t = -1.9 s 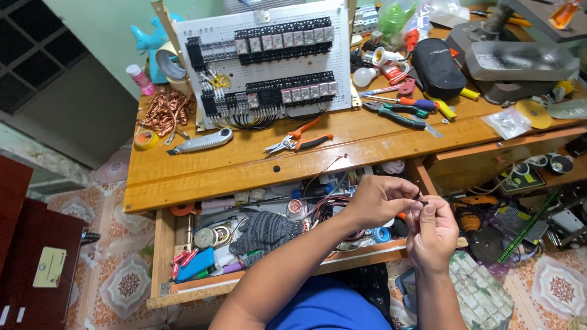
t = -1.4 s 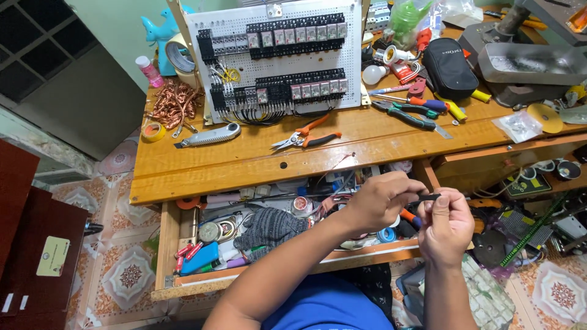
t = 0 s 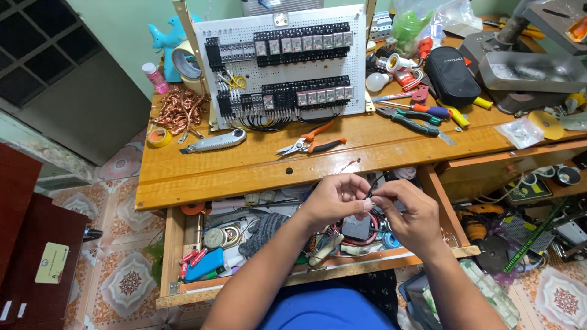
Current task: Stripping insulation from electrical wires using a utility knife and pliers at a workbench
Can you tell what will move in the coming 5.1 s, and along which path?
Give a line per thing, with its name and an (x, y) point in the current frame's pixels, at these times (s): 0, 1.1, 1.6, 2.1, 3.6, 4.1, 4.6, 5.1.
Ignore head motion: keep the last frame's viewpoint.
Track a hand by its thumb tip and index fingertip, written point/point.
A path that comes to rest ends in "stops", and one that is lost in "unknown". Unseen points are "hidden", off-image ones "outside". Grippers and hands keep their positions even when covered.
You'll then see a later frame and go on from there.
thin copper wire with black insulation: (367, 191) (353, 200) (369, 187) (327, 179) (262, 207) (215, 244) (210, 242) (209, 245)
left hand: (370, 206)/(369, 192) (346, 183)/(354, 171) (377, 209)/(372, 182) (327, 174)/(331, 168) (162, 221)/(163, 217) (203, 215)/(176, 191) (190, 221)/(188, 215) (179, 225)/(170, 228)
right hand: (373, 193)/(372, 193) (407, 188)/(405, 197) (377, 179)/(378, 181) (329, 180)/(330, 179) (193, 200)/(192, 198) (182, 201)/(189, 200) (196, 213)/(206, 209) (195, 225)/(205, 224)

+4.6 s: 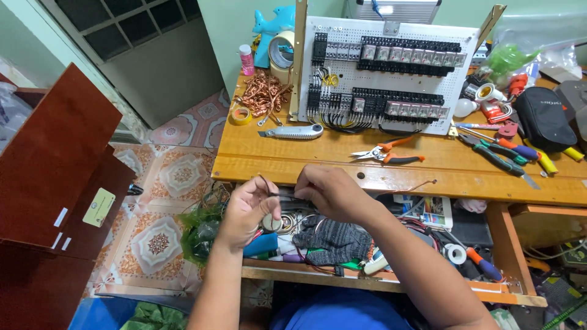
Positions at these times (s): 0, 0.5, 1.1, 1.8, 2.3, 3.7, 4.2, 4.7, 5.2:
thin copper wire with black insulation: (298, 225) (301, 227) (293, 218) (295, 224) (296, 213) (308, 220) (281, 215) (258, 208) (246, 219)
strip of black insulation: hidden hidden hidden hidden hidden (254, 164) (213, 142) hidden hidden
left hand: (281, 199)/(277, 194) (272, 201)/(261, 202) (289, 211)/(299, 199) (293, 217)/(288, 209) (283, 212)/(276, 213) (238, 194)/(236, 182) (214, 197)/(207, 193) (204, 200)/(198, 199) (210, 200)/(203, 197)
right hand: (294, 194)/(302, 192) (297, 205)/(305, 207) (302, 169)/(307, 168) (311, 209)/(318, 207) (325, 206)/(332, 208) (267, 146)/(272, 147) (214, 134)/(211, 120) (199, 146)/(198, 137) (202, 148)/(201, 139)

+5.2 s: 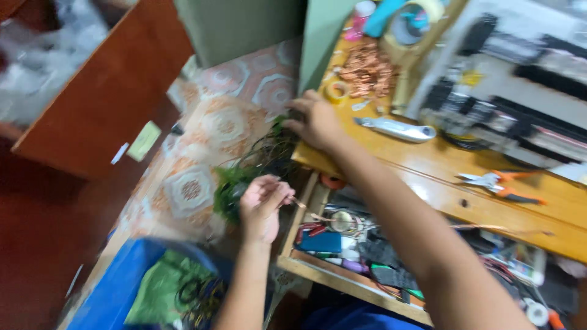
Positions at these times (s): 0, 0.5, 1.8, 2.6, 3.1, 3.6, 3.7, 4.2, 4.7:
thin copper wire with black insulation: (321, 218) (427, 224) (419, 215) (366, 205) (469, 223) (484, 220) (486, 219) (440, 272) (424, 281)
left hand: (286, 186)/(277, 179) (279, 187)/(271, 182) (272, 183)/(265, 179) (362, 183)/(350, 178) (485, 244)/(472, 220) (492, 237)/(485, 231) (499, 238)/(494, 235) (461, 221)/(461, 217) (455, 208)/(446, 205)
right hand: (286, 122)/(287, 111) (284, 116)/(287, 102) (301, 107)/(293, 102) (375, 222)/(374, 207) (479, 231)/(476, 229) (490, 225)/(485, 221) (489, 226)/(484, 220) (475, 232)/(470, 231) (458, 221)/(449, 224)

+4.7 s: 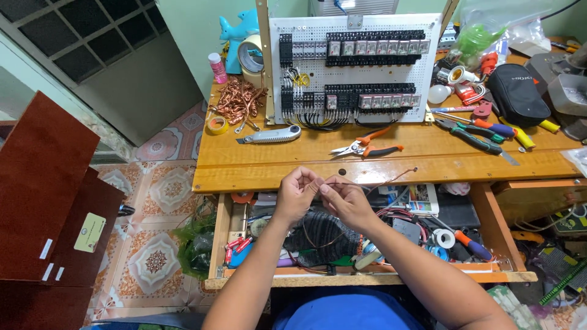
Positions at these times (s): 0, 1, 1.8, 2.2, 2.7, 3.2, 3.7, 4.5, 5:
thin copper wire with black insulation: (321, 246) (328, 239) (325, 239) (325, 239) (340, 239) (337, 237) (343, 236) (328, 239) (328, 241)
green and black pliers: (470, 135) (470, 135) (470, 135) (470, 135) (470, 135) (461, 128) (474, 121) (337, 180) (334, 175)
left hand: (324, 177)/(320, 178) (324, 183)/(321, 186) (326, 174)/(322, 183) (319, 172)/(318, 179) (318, 175)/(317, 179) (299, 166)/(302, 172) (299, 165)/(302, 170) (292, 167)/(300, 175) (308, 173)/(314, 181)
right hand: (322, 186)/(319, 192) (323, 190)/(322, 192) (322, 194)/(327, 197) (324, 186)/(327, 184) (374, 151)/(374, 144) (455, 140)/(474, 129) (475, 132)/(488, 125) (333, 191)/(345, 183) (328, 189)/(340, 179)

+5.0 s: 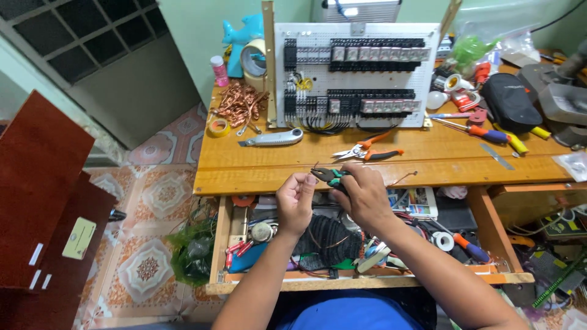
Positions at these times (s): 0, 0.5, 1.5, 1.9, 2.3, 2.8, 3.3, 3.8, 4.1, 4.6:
thin copper wire with black insulation: (332, 245) (331, 243) (294, 183) (280, 181) (310, 206) (233, 200) (231, 206) (241, 203) (242, 203) (249, 212)
green and black pliers: (337, 179) (336, 187) (303, 165) (284, 156) (294, 122) (182, 137) (174, 136) (200, 148) (211, 152) (240, 135)
left hand: (312, 176)/(317, 184) (329, 184)/(304, 204) (305, 178)/(292, 209) (293, 175)/(281, 206) (314, 187)/(291, 214) (232, 200)/(229, 231) (228, 216)/(229, 237) (237, 218)/(243, 214) (238, 215)/(242, 209) (208, 189)/(216, 187)
right hand: (331, 192)/(342, 182) (332, 195)/(336, 188) (301, 170)/(308, 178) (285, 158)/(292, 167) (294, 126)/(298, 138) (196, 142)/(210, 135) (184, 148)/(192, 132) (208, 158)/(209, 138) (222, 159)/(221, 141) (245, 146)/(262, 144)

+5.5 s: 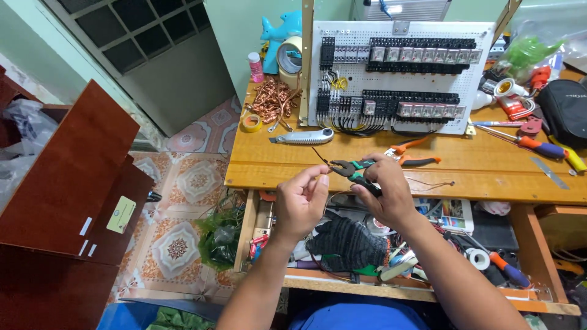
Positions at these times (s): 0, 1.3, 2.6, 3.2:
thin copper wire with black insulation: (335, 193) (349, 206) (357, 183) (344, 205)
green and black pliers: (358, 173) (374, 171) (373, 163) (369, 170)
left hand: (324, 178)/(330, 170) (336, 169)/(347, 168) (358, 185)/(358, 188) (341, 176)/(343, 177)
right hand: (354, 185)/(366, 181) (370, 178)/(382, 177) (371, 172)/(375, 176) (367, 180)/(379, 181)

